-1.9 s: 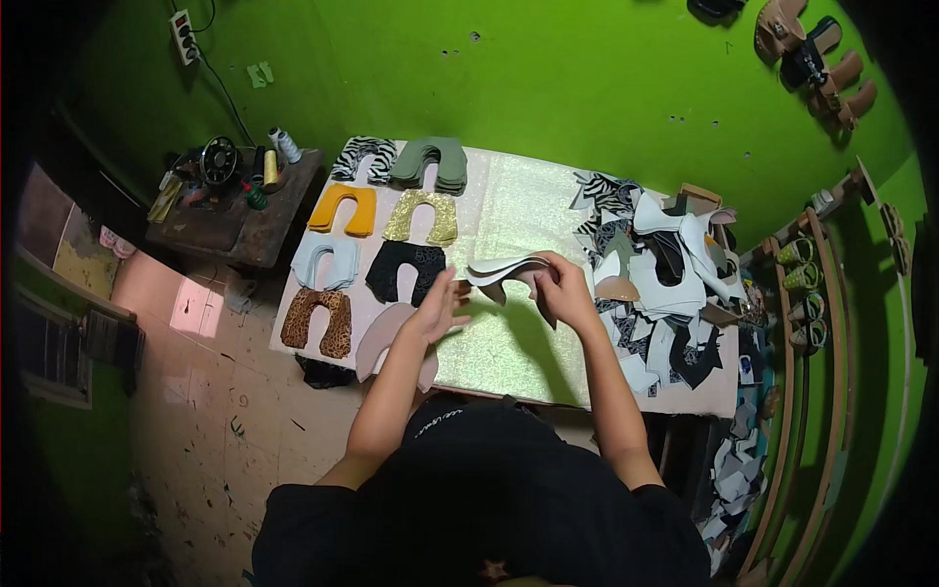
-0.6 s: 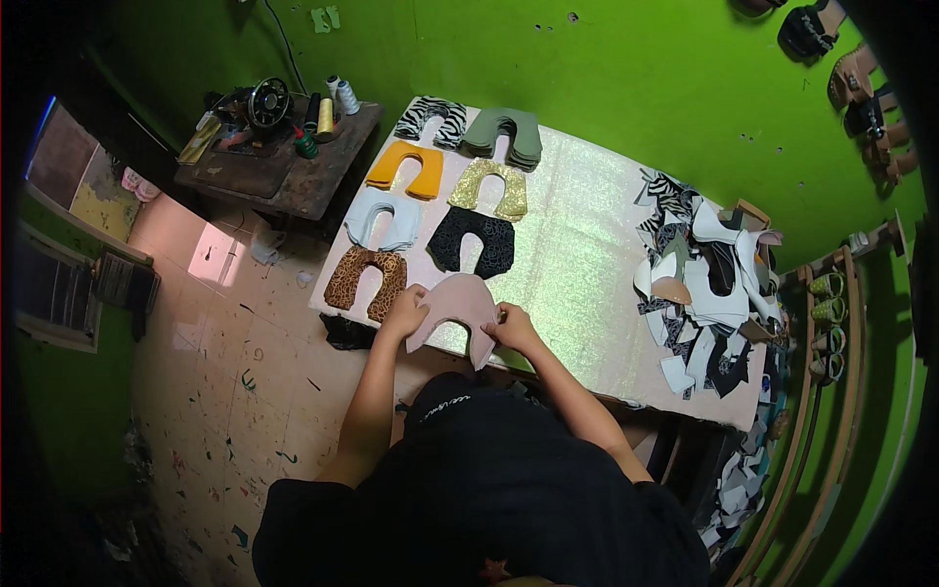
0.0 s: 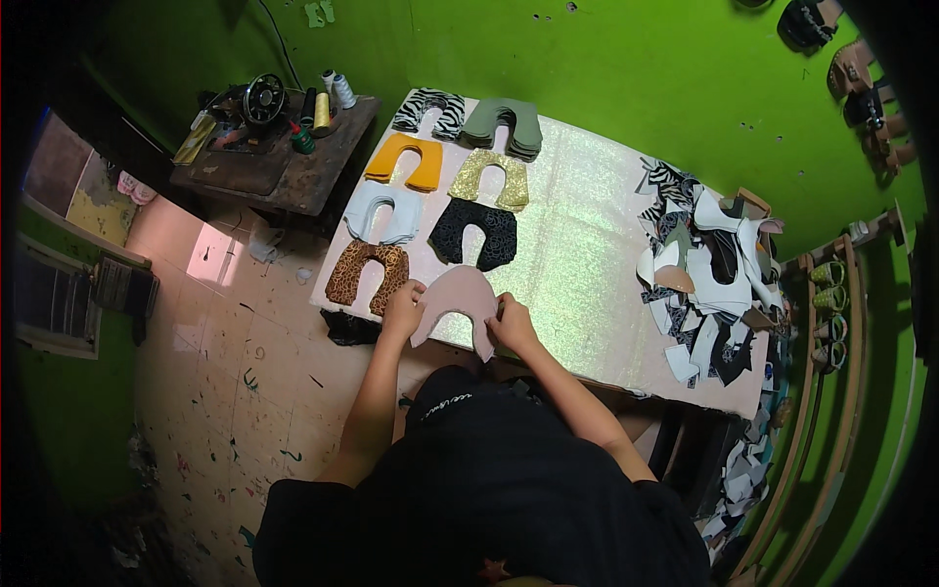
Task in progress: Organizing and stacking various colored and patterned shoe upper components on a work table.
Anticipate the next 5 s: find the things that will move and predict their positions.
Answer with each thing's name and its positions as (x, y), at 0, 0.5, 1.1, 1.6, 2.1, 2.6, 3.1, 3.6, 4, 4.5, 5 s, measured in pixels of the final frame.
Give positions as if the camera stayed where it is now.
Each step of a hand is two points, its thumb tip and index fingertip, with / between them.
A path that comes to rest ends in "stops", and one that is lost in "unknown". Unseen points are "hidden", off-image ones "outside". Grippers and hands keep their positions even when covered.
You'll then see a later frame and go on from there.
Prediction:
pink shoe uppers with white backing: hidden hidden (745, 236) (745, 236) (743, 234) (743, 240) (800, 235) (747, 235) (667, 233) (527, 265) (459, 292)
left hand: (424, 303)/(422, 291) (455, 304)/(455, 293) (608, 304)/(610, 295) (680, 290)/(682, 281) (710, 255)/(710, 246) (723, 263)/(735, 247) (736, 260)/(743, 228) (725, 258)/(728, 192) (645, 255)/(639, 190) (500, 292)/(503, 277) (423, 306)/(422, 293)
right hand: (488, 318)/(499, 302) (508, 316)/(518, 299) (670, 297)/(678, 289) (735, 254)/(745, 244) (734, 251)/(738, 244) (747, 247)/(745, 249) (815, 243)/(810, 238) (759, 226)/(751, 222) (671, 243)/(670, 228) (548, 271)/(550, 259) (483, 307)/(493, 291)

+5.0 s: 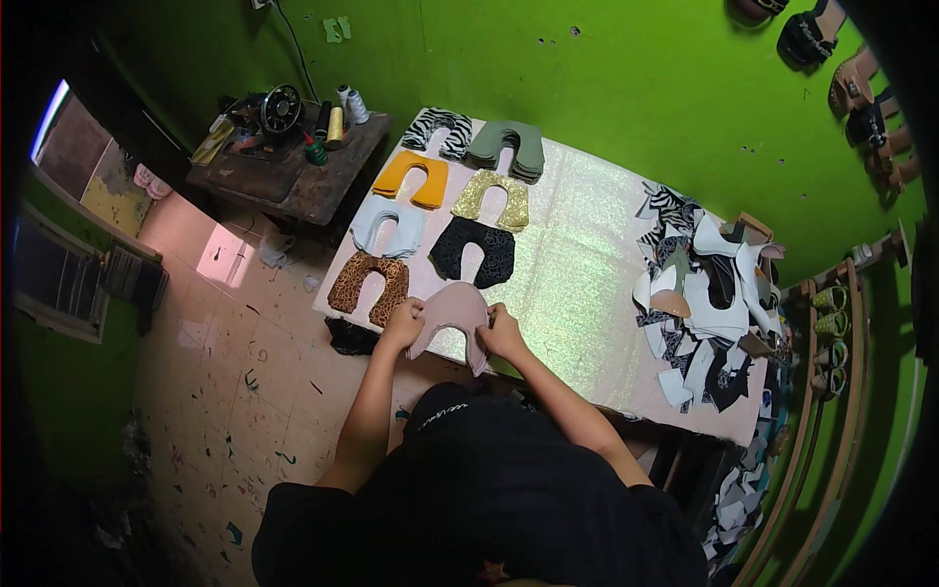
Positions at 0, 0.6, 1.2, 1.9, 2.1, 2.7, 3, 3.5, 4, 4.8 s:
pink shoe upper with white backing: hidden hidden (747, 263) (741, 259) (746, 260) (772, 258) (771, 260) (799, 296) (804, 305) (696, 274)
left hand: (422, 319)/(422, 307) (450, 304)/(447, 290) (631, 317)/(634, 305) (680, 292)/(680, 281) (691, 280)/(691, 271) (714, 258)/(720, 244) (713, 258)/(712, 250) (736, 235)/(732, 230) (743, 308)/(743, 299) (701, 261)/(703, 261)
right hand: (480, 324)/(491, 309) (504, 329)/(513, 316) (678, 316)/(683, 310) (731, 277)/(743, 265) (734, 274)/(742, 266) (778, 270)/(773, 267) (775, 274)/(771, 272) (804, 303)/(802, 298) (808, 310)/(804, 308) (730, 290)/(734, 281)

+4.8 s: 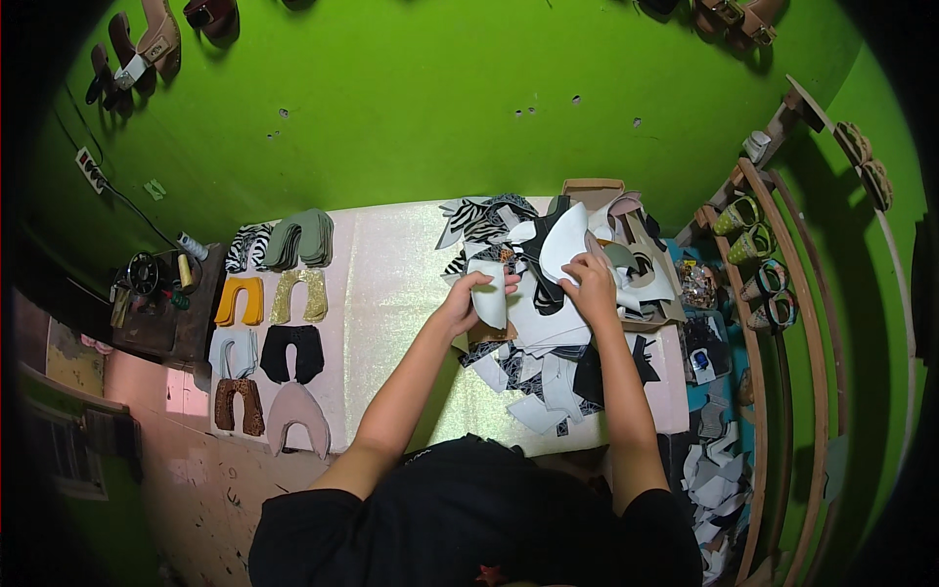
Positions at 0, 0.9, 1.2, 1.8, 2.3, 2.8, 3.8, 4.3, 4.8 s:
pink shoe upper with white backing: (489, 293) (491, 308) (489, 311) (477, 319) (424, 348) (391, 401) (341, 401) (352, 387) (377, 394)
pink shoe upper with white backing: (563, 241) (564, 242) (564, 240) (537, 218) (435, 334) (389, 363) (341, 374) (369, 344) (381, 358)
left hand: (490, 277)/(510, 269) (491, 285)/(515, 283) (485, 279)/(512, 283) (445, 276)/(500, 281) (402, 309)/(461, 314) (366, 339)/(413, 340) (335, 359)/(361, 354) (341, 361)/(366, 357) (370, 369)/(396, 362)
right hand: (566, 282)/(568, 269) (567, 276)/(570, 272) (573, 265)/(577, 262) (538, 258)/(538, 245) (433, 369)/(437, 360) (407, 363)/(418, 354) (354, 377)/(370, 364) (391, 347)/(399, 351) (395, 365)/(405, 364)

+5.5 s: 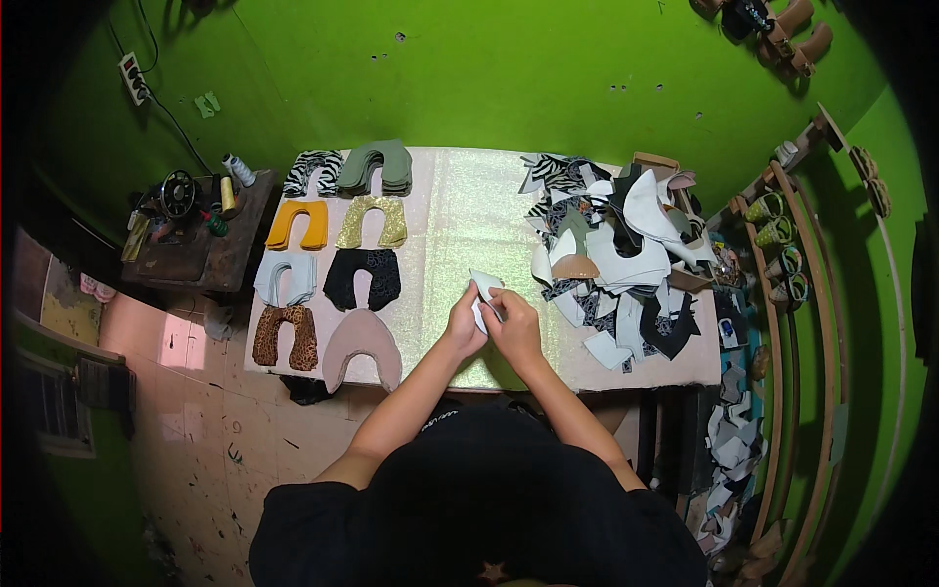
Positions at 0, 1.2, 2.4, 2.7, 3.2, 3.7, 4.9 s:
pink shoe upper with white backing: (489, 289) (465, 299) (432, 309) (367, 315) (361, 332) stops
left hand: (471, 281)/(501, 281) (435, 269)/(454, 263) (420, 321)/(432, 324) (348, 329)/(346, 308) (346, 344)/(338, 328) (360, 363)/(340, 328) (454, 317)/(443, 291)
right hand: (484, 307)/(495, 301) (478, 329)/(480, 279) (457, 311)/(454, 311) (400, 320)/(399, 314) (392, 343)/(400, 333) (394, 339)/(400, 336) (502, 311)/(502, 299)

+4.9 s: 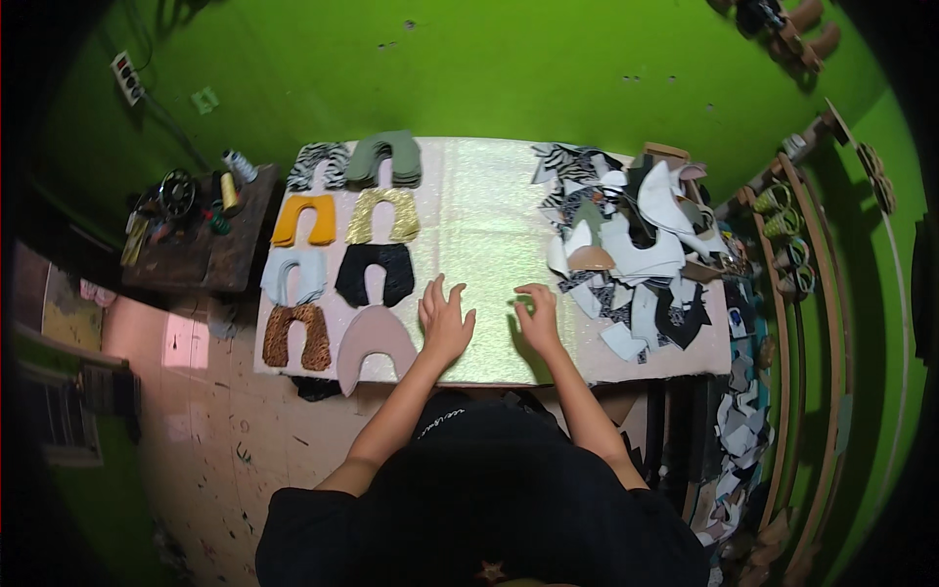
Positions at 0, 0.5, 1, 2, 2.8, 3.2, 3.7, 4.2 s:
pink shoe uppers with white backing: (657, 197) (657, 197) (658, 193) (660, 193) (664, 192) (663, 196) (718, 200) (729, 178)
left hand: (471, 312)/(460, 286) (589, 286)/(589, 262) (630, 251)/(632, 227) (636, 226)/(632, 203) (648, 217)/(644, 198) (646, 225)/(647, 206) (643, 241)/(650, 219) (681, 224)/(685, 205)
right hand: (519, 305)/(519, 292) (662, 240)/(667, 230) (657, 227)/(660, 222) (656, 225)/(659, 226) (650, 229)/(658, 224) (667, 216)/(667, 215) (728, 204)/(724, 201) (746, 193)/(741, 188)

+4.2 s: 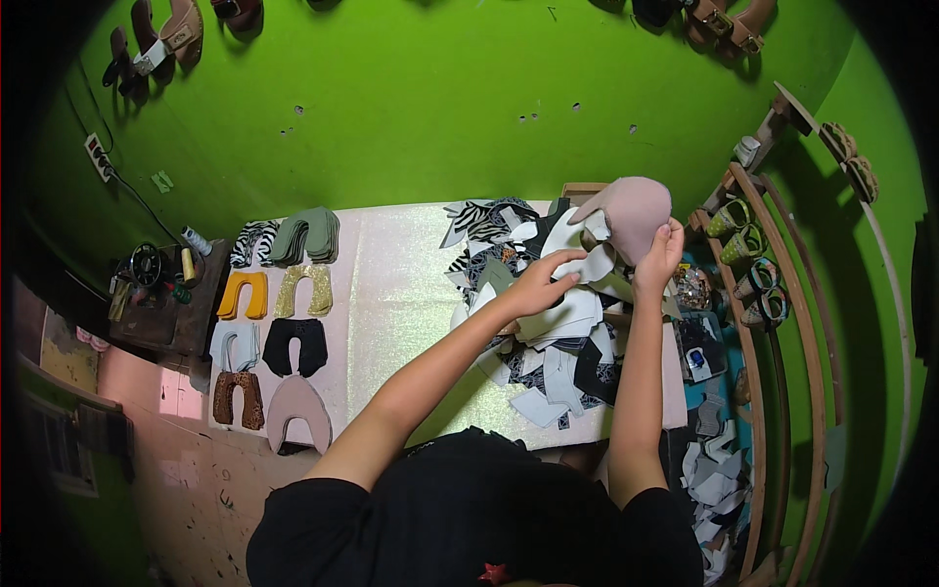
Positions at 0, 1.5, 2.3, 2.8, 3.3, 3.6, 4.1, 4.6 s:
pink shoe uppers with white backing: (635, 210) (579, 247) (387, 331) (307, 386) (303, 398) stops
left hand: (577, 277)/(585, 252) (556, 301)/(531, 233) (372, 355)/(393, 331) (293, 397)/(299, 382) (286, 411)/(284, 401) (282, 408)/(281, 397) (292, 419)/(285, 403) (307, 412)/(305, 398)
right hand: (665, 223)/(659, 218) (616, 241)/(604, 234) (421, 325)/(420, 305) (336, 391)/(341, 381) (328, 403)/(334, 392) (328, 404)/(333, 391) (323, 413)/(322, 393) (329, 423)/(323, 411)

